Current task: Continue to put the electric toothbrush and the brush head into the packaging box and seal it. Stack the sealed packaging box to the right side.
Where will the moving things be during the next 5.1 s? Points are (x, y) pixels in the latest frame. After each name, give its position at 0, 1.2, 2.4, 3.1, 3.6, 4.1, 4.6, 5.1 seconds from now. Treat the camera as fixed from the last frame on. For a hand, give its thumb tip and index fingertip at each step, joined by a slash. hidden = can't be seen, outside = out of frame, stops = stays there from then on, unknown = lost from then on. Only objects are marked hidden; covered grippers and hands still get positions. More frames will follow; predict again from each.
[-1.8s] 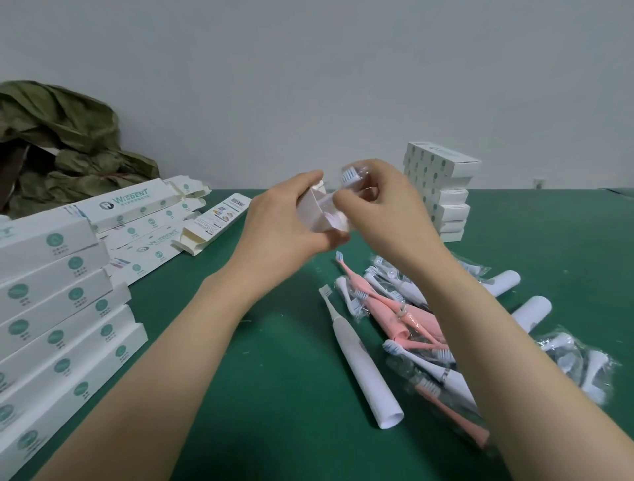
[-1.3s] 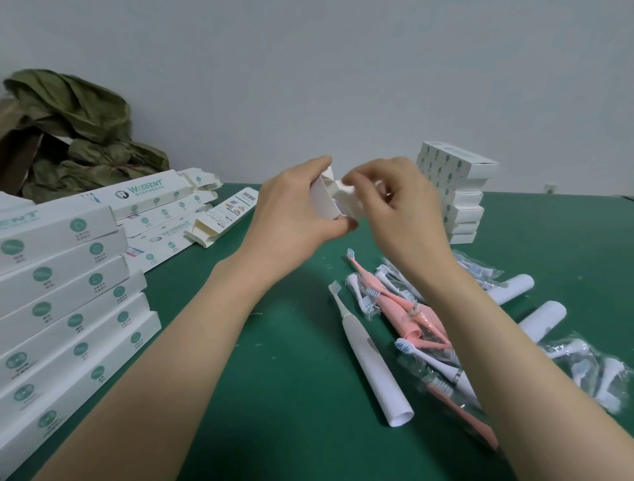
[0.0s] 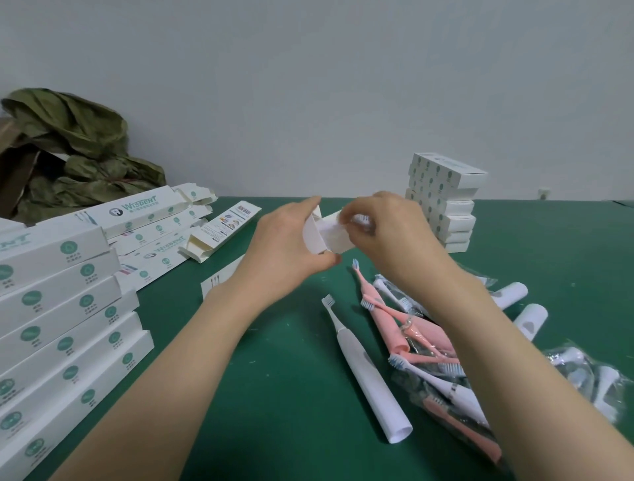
white Wisdent toothbrush box: (287, 246) (322, 221) (314, 239) (319, 249) (394, 193) (394, 203) (397, 209) (397, 209)
white Wisdent toothbrush box: (222, 230) (222, 230) (222, 230) (222, 230) (222, 230) (222, 230) (218, 225) (243, 187)
left hand: (342, 255)/(324, 200) (365, 248)/(325, 159) (341, 246)/(326, 201) (316, 267)/(292, 195) (249, 274)/(245, 265) (228, 259)/(218, 238) (214, 247)/(191, 224) (270, 200)/(243, 172)
right hand: (355, 217)/(338, 215) (357, 202)/(361, 230) (337, 205)/(345, 174) (327, 264)/(343, 241) (395, 203)/(417, 206) (401, 212)/(434, 207) (313, 271)/(316, 269) (278, 186)/(271, 198)

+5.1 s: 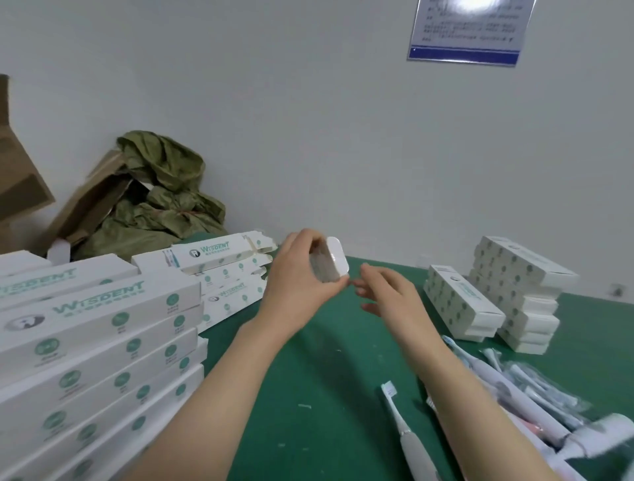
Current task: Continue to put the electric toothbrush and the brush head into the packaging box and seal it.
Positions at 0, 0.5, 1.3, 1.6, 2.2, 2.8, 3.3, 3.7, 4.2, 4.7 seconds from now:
white Wisdent toothbrush box: (325, 260) (370, 272) (355, 267) (389, 287) (375, 292) (367, 287) (355, 291) (380, 262) (371, 293) (393, 308)
left hand: (349, 278)/(330, 247) (331, 302)/(302, 229) (371, 276)/(355, 255) (413, 309)/(412, 250) (403, 318)/(406, 263) (397, 301)/(390, 267) (379, 300)/(383, 272) (382, 263)/(346, 215) (370, 307)/(358, 234) (389, 330)/(417, 302)
right hand: (361, 266)/(351, 276) (448, 261)/(428, 261) (383, 251)/(369, 265) (404, 257)/(390, 250) (401, 260)/(379, 265) (381, 262)/(377, 249) (361, 283)/(383, 244) (402, 286)/(394, 304) (407, 282)/(428, 278) (439, 291)/(425, 290)

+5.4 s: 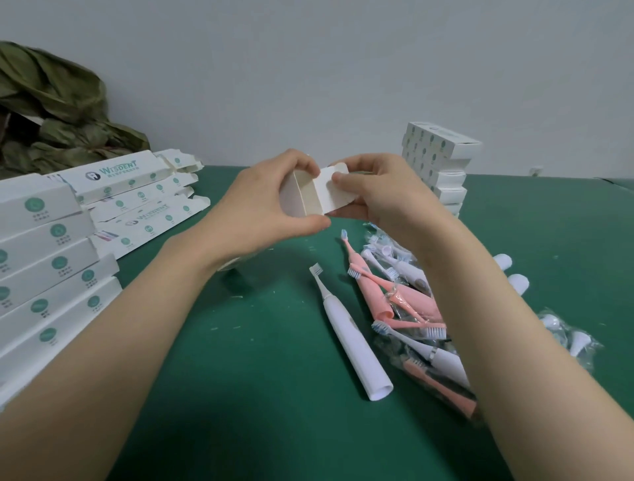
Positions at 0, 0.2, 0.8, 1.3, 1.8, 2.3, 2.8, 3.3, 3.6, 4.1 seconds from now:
white Wisdent toothbrush box: (282, 210) (291, 213) (284, 219) (276, 217) (278, 219) (277, 217) (269, 221) (263, 230) (259, 229) (263, 217)
white electric toothbrush: (352, 337) (352, 337) (352, 337) (311, 353) (279, 374) stops
white electric toothbrush: (451, 367) (451, 367) (420, 356) (391, 347) (382, 379) stops
white electric toothbrush: (516, 286) (516, 286) (562, 356) (483, 320) (364, 321) (364, 321) (364, 321) (364, 321) (347, 321) (318, 314)
white electric toothbrush: (500, 263) (500, 263) (500, 263) (474, 270) (427, 271) (377, 264) (363, 267) (378, 269) (369, 267) (346, 261)
white electric toothbrush: (431, 278) (431, 278) (431, 278) (418, 275) (371, 291) stops
white electric toothbrush: (421, 249) (421, 249) (421, 249) (421, 249) (406, 248) (359, 239) stops
pink electric toothbrush: (369, 283) (369, 283) (369, 283) (316, 271) (276, 276) stops
pink electric toothbrush: (414, 300) (414, 300) (431, 309) (341, 274) (327, 284) stops
wrapped pink brush head: (440, 389) (440, 389) (440, 389) (374, 366) (348, 402) stops
wrapped pink brush head: (411, 325) (411, 325) (365, 313) (327, 304) (278, 329) stops
wrapped pink brush head: hidden hidden hidden hidden (329, 283) (288, 279) stops
wrapped white brush head: hidden hidden hidden hidden (396, 336) (327, 341) stops
wrapped white brush head: (532, 323) (532, 323) (532, 323) (515, 307) (476, 307) (439, 307) stops
wrapped white brush head: (542, 346) (542, 346) (542, 346) (542, 346) (542, 346) (542, 346) (542, 346) (474, 348) (427, 341) (395, 322)
left hand: (329, 216)/(320, 175) (328, 228)/(326, 193) (322, 224)/(321, 193) (316, 220)/(315, 191) (316, 224)/(316, 195) (310, 220)/(311, 192) (305, 220)/(308, 192) (314, 216)/(315, 187) (309, 214)/(310, 186) (305, 212)/(304, 182)
right hand: (331, 175)/(322, 176) (354, 218)/(362, 225) (348, 308)/(390, 296) (313, 271)/(337, 262) (416, 267)/(430, 255) (408, 211)/(423, 218) (386, 241)/(381, 260) (479, 282)/(475, 291) (393, 260)/(403, 272) (435, 253)/(423, 234)

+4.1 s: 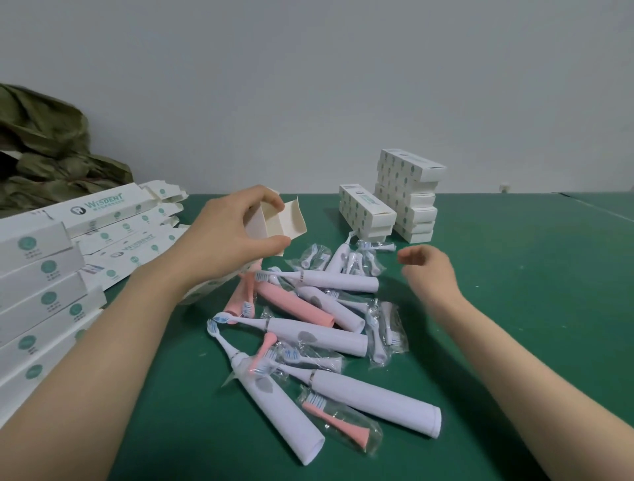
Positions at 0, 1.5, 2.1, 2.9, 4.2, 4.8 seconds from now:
white Wisdent toothbrush box: (248, 243) (217, 244) (248, 229) (248, 239) (261, 243) (264, 238)
white electric toothbrush: (327, 281) (334, 170) (282, 206) hidden hidden hidden
wrapped white brush head: (357, 307) (357, 307) (357, 307) (347, 176) (312, 201) (301, 213)
left hand: (286, 237)/(285, 210) (273, 227)/(255, 196) (293, 224)/(275, 183) (297, 241)/(281, 198) (314, 250)/(305, 200) (313, 241)/(298, 189)
right hand: (410, 269)/(399, 251) (378, 161)/(381, 144) (294, 209)/(295, 198) (350, 191)/(345, 203) (294, 216)/(304, 227) (310, 199)/(320, 195)

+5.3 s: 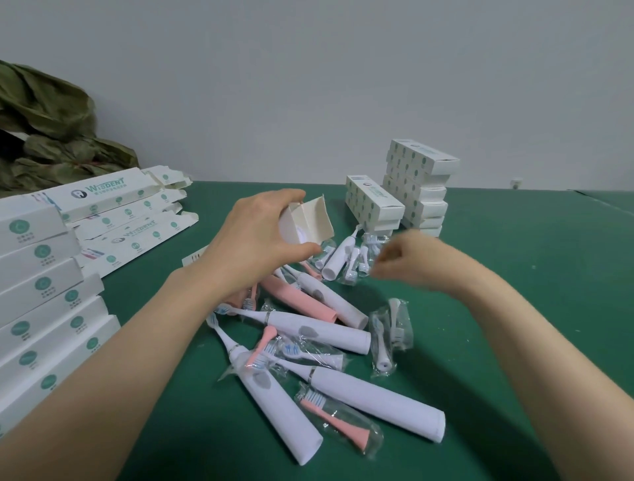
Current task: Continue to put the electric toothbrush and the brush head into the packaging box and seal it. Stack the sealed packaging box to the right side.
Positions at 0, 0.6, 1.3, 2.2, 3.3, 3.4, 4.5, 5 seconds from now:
white Wisdent toothbrush box: (272, 236) (271, 237) (271, 222) (266, 228) (274, 230) (271, 226) (261, 234) (355, 150)
wrapped white brush head: (381, 344) (362, 228) (306, 189) hidden hidden hidden hidden hidden
left hand: (321, 245)/(306, 186) (321, 248)/(311, 192) (317, 232)/(302, 177) (306, 230)/(301, 176) (308, 245)/(284, 203) (313, 238)/(289, 205) (297, 246)/(294, 202) (257, 265)/(254, 257)
right hand: (366, 269)/(376, 273) (376, 206)/(378, 211) (326, 169)/(335, 162) (307, 210)/(282, 201) (330, 198)/(312, 203) (323, 194)/(308, 178) (294, 245)/(306, 179) (359, 181)/(379, 172)

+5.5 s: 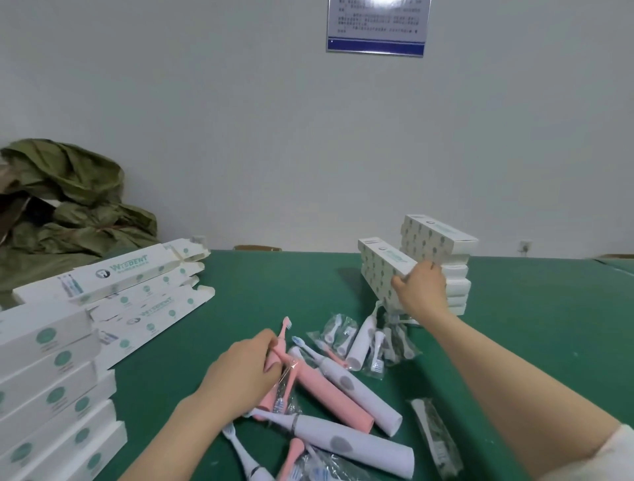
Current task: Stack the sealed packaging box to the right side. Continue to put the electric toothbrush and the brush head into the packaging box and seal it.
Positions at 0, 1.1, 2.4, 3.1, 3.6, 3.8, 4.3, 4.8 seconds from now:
white Wisdent toothbrush box: (151, 319) (155, 324) (286, 259) (295, 294) (304, 294) (299, 293) (298, 294) (309, 261)
pink electric toothbrush: (273, 369) (267, 384) stops
left hand: (280, 353)/(282, 341) (180, 322)/(158, 309) (260, 255)/(230, 215) (332, 300)/(317, 265) (335, 318)/(315, 245) (327, 303)/(312, 256) (321, 297)/(320, 258) (283, 264)/(273, 228)
right hand: (397, 275)/(419, 268) (323, 361)/(310, 362) (352, 270)/(338, 280) (327, 250)/(294, 259) (326, 266)/(316, 237) (328, 265)/(324, 236) (315, 278)/(318, 236) (368, 274)/(361, 281)

